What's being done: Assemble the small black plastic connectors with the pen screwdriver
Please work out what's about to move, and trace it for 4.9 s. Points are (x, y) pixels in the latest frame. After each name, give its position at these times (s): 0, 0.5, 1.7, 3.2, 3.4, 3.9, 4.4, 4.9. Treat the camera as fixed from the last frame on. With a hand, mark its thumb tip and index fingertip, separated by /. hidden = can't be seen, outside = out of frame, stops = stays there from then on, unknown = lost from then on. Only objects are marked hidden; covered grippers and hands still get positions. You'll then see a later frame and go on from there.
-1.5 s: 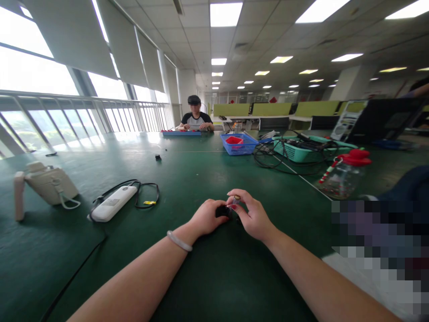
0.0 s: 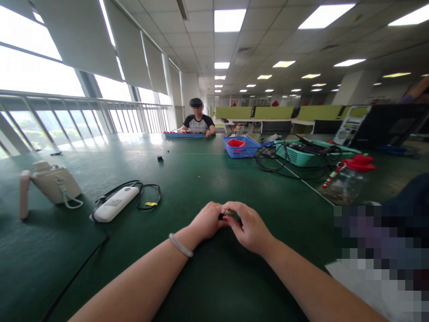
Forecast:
pen screwdriver: (228, 212) (232, 207) (241, 201) (253, 207) stops
black plastic connector housing: (221, 216) (222, 216) (226, 216) (224, 215) (225, 215) (233, 222) (219, 249) (145, 257)
small black connector insert: (242, 223) (242, 223) (242, 223) (242, 223) (242, 223) (239, 224) (226, 253) hidden
left hand: (227, 219)/(228, 217) (228, 221)/(228, 217) (229, 222)/(232, 208) (220, 208)/(220, 204) (233, 217)/(233, 201) (240, 229)/(241, 220) (224, 256)/(230, 245) (143, 264)/(155, 249)
right hand: (228, 217)/(220, 210) (229, 211)/(229, 210) (241, 196)/(243, 195) (254, 192)/(255, 189) (259, 190)/(259, 188) stops

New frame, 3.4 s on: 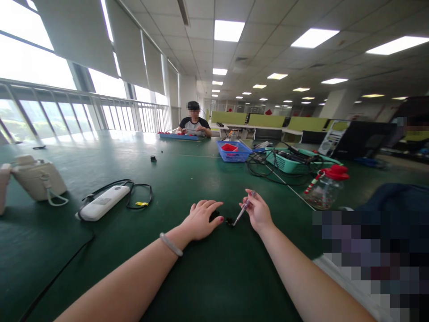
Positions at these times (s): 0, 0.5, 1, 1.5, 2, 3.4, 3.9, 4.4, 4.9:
black plastic connector housing: (214, 216) (222, 223) (208, 247) (133, 256) (128, 258) (123, 254) (120, 252) (131, 250) (122, 254)
small black connector insert: (229, 221) (228, 224) (214, 250) hidden hidden hidden hidden hidden hidden
left hand: (222, 217)/(223, 203) (228, 229)/(230, 221) (212, 254)/(218, 244) (131, 262)/(144, 248) (133, 260)/(142, 249) (116, 250)/(129, 233) (103, 254)/(114, 237) (130, 255)/(141, 237) (114, 256)/(129, 237)

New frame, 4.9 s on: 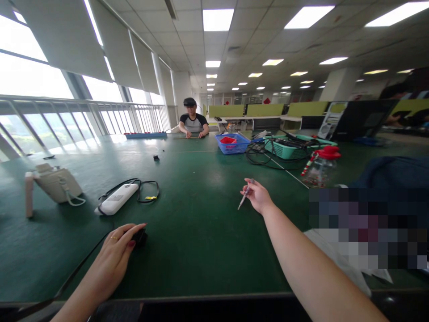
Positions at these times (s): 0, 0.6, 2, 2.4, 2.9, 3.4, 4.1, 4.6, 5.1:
pen screwdriver: (245, 196) (245, 195) (242, 192) (241, 188) (229, 189) (230, 194) (225, 200) (212, 220) (212, 219)
black plastic connector housing: (139, 238) (140, 234) (197, 227) (214, 196) stops
left hand: (133, 240)/(144, 225) (140, 238)/(146, 221) (197, 228)/(207, 221) (215, 198)/(218, 193) (216, 202)/(219, 195) (215, 201)/(217, 191) (215, 200)/(217, 194) stops
right hand: (247, 183)/(246, 180) (247, 183)/(246, 180) (245, 181)/(248, 181) (242, 177)/(248, 177) (226, 185)/(226, 184) (227, 183)/(230, 199) (214, 195)/(219, 206) (200, 220)/(211, 222) (202, 215)/(207, 218)

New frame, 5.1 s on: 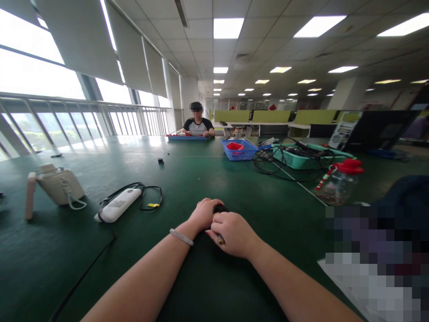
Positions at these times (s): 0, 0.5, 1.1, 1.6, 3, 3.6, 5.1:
pen screwdriver: (220, 236) (236, 217) (231, 221) (233, 222) (242, 208) (242, 205) (245, 204)
right hand: (208, 232)/(214, 235) (227, 214)/(226, 218) (221, 217)/(228, 226) (222, 217)/(228, 226) (236, 199)/(240, 212) (243, 192)/(240, 203) (249, 190)/(247, 203)

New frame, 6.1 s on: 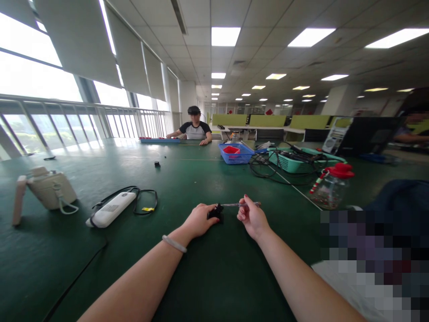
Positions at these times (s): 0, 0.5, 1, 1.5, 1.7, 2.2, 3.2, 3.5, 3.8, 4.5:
left hand: (218, 219)/(218, 205) (218, 220)/(219, 205) (218, 222)/(219, 203) (216, 223)/(218, 210) (216, 223)/(218, 212) (219, 226)/(222, 213) (213, 208)/(218, 200) (204, 211)/(210, 206) (206, 209)/(205, 211) (224, 222)/(221, 216)
right hand: (243, 194)/(242, 203) (244, 194)/(244, 202) (240, 196)/(241, 205) (239, 196)/(240, 203) (237, 197)/(239, 206) (231, 201)/(234, 212) (239, 195)/(238, 203) (234, 199)/(234, 203) (233, 199)/(233, 206) (249, 193)/(248, 202)

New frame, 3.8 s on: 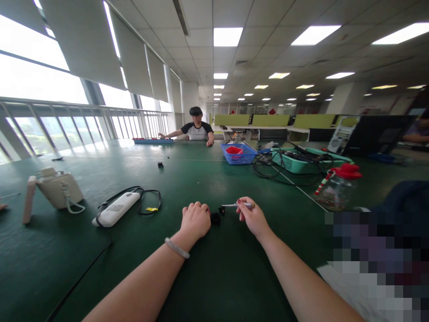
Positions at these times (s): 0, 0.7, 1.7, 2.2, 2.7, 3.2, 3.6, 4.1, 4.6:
pen screwdriver: (238, 206) (250, 205) (245, 210) stops
black plastic connector housing: (214, 218) (221, 221) (122, 286) (117, 272) (115, 278) stops
small black connector insert: (222, 211) hidden hidden (129, 259) (99, 253) (108, 270) (112, 272) (108, 274) hidden
left hand: (209, 210)/(208, 212) (228, 224)/(224, 217) (130, 286)/(137, 284) (127, 266)/(128, 261) (103, 258)/(108, 241) (105, 275)/(120, 255) (109, 276)/(125, 256) (107, 279)/(117, 262) (86, 292)/(120, 265)
right hand: (237, 200)/(236, 207) (253, 194)/(252, 204) (247, 198)/(245, 208) (246, 199)/(245, 209) stops

